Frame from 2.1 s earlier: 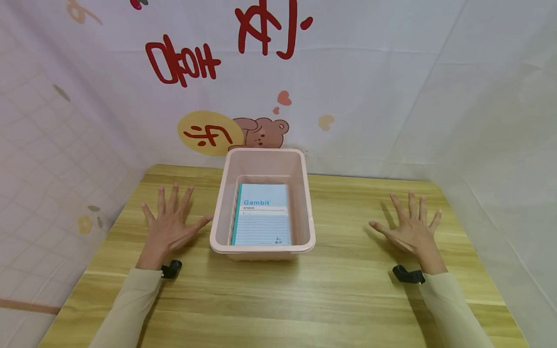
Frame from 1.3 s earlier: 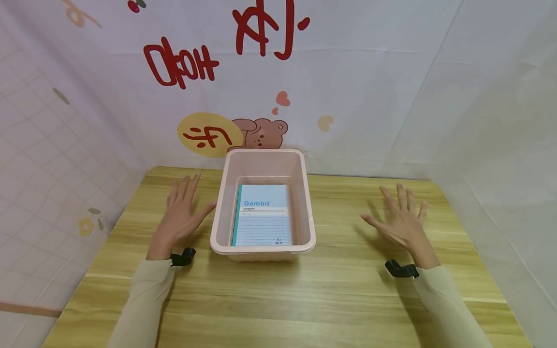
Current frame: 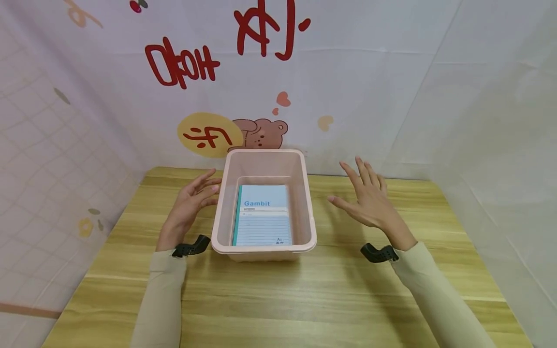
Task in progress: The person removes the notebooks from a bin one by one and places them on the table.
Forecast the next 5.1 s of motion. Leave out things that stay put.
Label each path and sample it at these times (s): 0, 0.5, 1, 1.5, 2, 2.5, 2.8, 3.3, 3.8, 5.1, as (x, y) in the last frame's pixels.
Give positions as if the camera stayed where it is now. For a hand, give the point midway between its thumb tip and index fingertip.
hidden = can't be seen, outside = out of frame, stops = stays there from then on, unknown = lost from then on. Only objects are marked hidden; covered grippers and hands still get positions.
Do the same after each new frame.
right hand: (338, 181) (321, 173) (304, 168) (281, 163) (252, 170) (238, 182) (239, 185) (239, 191) (239, 196) (235, 194)

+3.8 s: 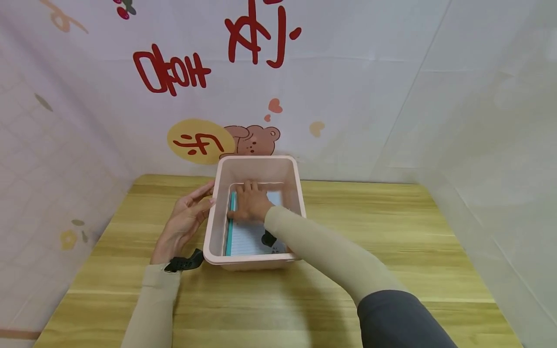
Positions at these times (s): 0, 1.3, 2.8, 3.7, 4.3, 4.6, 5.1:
light blue notebook with teal spine: (255, 223) (255, 222) (252, 194) (300, 161) (336, 177) (345, 187) (347, 203)
right hand: (231, 202) (227, 201) (219, 162) (280, 122) (318, 144) (324, 156) (323, 180)

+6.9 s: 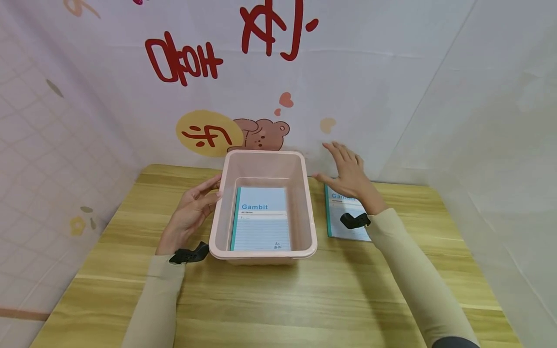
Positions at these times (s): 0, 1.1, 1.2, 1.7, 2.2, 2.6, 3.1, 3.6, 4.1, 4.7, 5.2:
right hand: (320, 159) (252, 157) (247, 159) (236, 177) (235, 187) (236, 195) (238, 199) (238, 198) (238, 195) (236, 194) (231, 186)

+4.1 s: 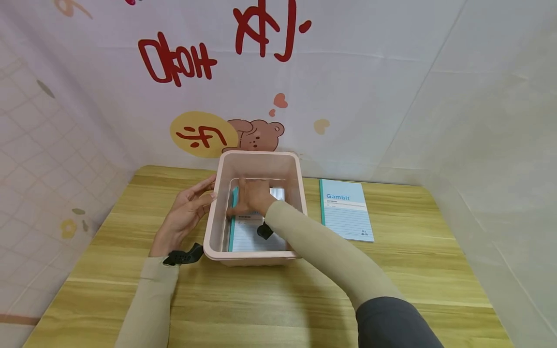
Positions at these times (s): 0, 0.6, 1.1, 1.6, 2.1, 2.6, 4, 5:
light blue notebook with teal spine: (258, 220) (259, 216) (259, 209) (255, 204) (254, 191) (271, 168) (383, 177) (405, 205)
right hand: (233, 196) (231, 195) (226, 187) (221, 175) (225, 159) (240, 130) (368, 147) (380, 179)

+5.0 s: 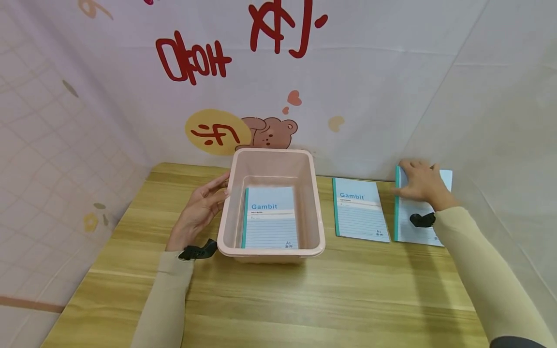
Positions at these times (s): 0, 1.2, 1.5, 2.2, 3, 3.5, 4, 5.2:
light blue notebook with teal spine: (423, 206) (412, 214) stops
right hand: (397, 178) (379, 180) (377, 178) (368, 164) (341, 152) (317, 148) (287, 148) (248, 185)

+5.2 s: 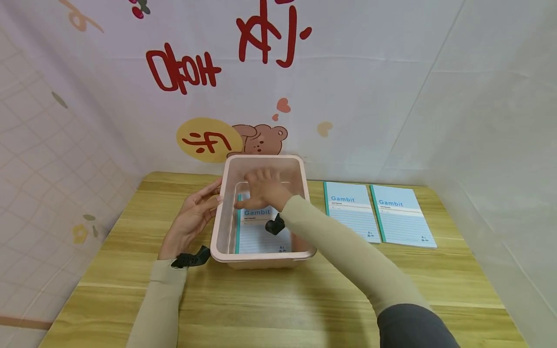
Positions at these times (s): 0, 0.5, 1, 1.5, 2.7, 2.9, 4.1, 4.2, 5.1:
light blue notebook with teal spine: (263, 222) (263, 222) (263, 223) (264, 222) (264, 219) (264, 215) (261, 194) (262, 194) (290, 165)
right hand: (240, 190) (238, 200) (240, 205) (241, 204) (234, 196) (232, 191) (235, 161) (236, 159) (269, 122)

